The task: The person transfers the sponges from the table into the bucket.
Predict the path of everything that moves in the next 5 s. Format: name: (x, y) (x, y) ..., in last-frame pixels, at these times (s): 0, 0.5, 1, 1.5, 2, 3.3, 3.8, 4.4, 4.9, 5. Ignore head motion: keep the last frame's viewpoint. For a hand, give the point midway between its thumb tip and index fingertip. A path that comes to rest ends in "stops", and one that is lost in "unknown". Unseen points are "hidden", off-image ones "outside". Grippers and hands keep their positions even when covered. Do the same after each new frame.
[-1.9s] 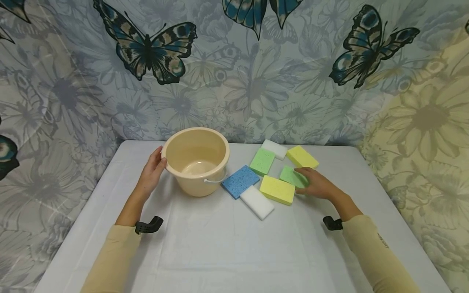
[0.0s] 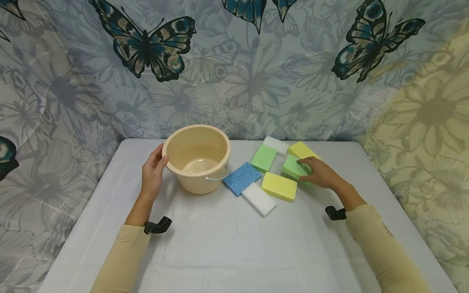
green sponge: (297, 170) (295, 154) (277, 139) (255, 127) (229, 126) (195, 149) (197, 155) (198, 161) (201, 166) (201, 166)
right hand: (305, 170) (302, 156) (284, 140) (261, 128) (235, 127) (199, 150) (200, 157) (201, 163) (196, 160) (195, 158)

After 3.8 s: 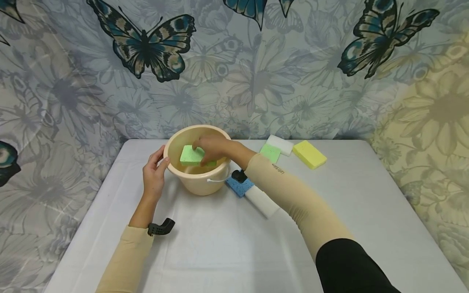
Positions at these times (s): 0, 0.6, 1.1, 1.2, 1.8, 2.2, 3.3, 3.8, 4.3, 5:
green sponge: (199, 156) (200, 162) (203, 167) stops
right hand: (202, 158) (203, 164) (198, 161) (197, 159) (202, 151) (212, 143) (261, 129) (280, 129) (297, 137) (312, 147)

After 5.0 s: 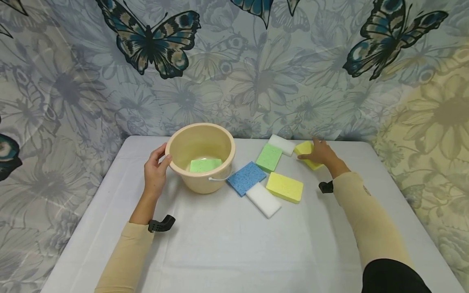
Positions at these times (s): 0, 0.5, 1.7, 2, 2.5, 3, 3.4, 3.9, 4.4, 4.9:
yellow sponge: (310, 155) (309, 156) (305, 146) (299, 138) (280, 130) (265, 124) (253, 123) (239, 123) (222, 127) (206, 136)
right hand: (314, 148) (316, 154) (313, 141) (306, 133) (284, 126) (270, 121) (256, 120) (241, 120) (224, 126) (208, 135)

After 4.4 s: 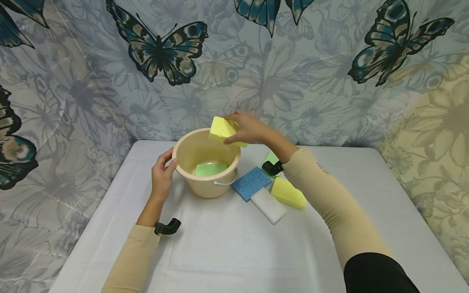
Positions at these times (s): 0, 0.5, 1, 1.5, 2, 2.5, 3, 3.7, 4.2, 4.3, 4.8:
yellow sponge: (228, 132) (212, 141) (208, 148) (209, 155) (208, 160) (209, 164) (211, 168) stops
right hand: (230, 131) (214, 140) (210, 147) (210, 153) (209, 161) (210, 163) (208, 156) (211, 150) (214, 146) (215, 146) (231, 149)

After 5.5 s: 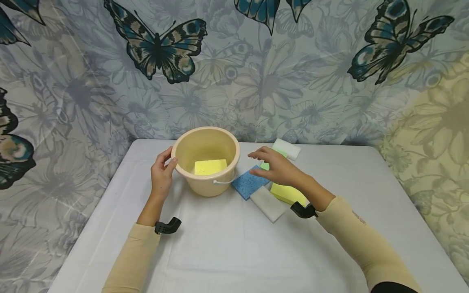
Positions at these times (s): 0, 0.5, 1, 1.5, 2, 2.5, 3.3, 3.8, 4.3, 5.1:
yellow sponge: (289, 194) (289, 194) (289, 194) (290, 191) (289, 191) (290, 192) (291, 192) (291, 189) (291, 183) (282, 155)
right hand: (256, 165) (272, 175) (285, 186) (288, 189) (289, 189) (290, 190) (291, 189) (293, 186) (294, 179) (282, 152)

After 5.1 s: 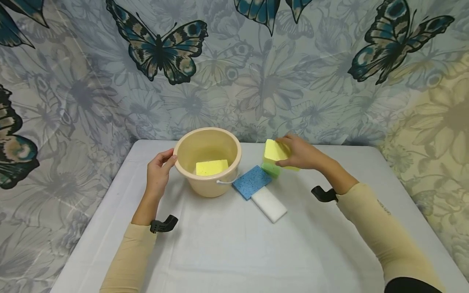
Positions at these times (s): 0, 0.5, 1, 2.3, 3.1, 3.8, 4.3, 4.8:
yellow sponge: (282, 155) (273, 142) (253, 130) (211, 151) (212, 159) (214, 164) stops
right hand: (283, 152) (273, 139) (254, 127) (209, 148) (211, 160) (210, 152) (213, 150) (223, 149)

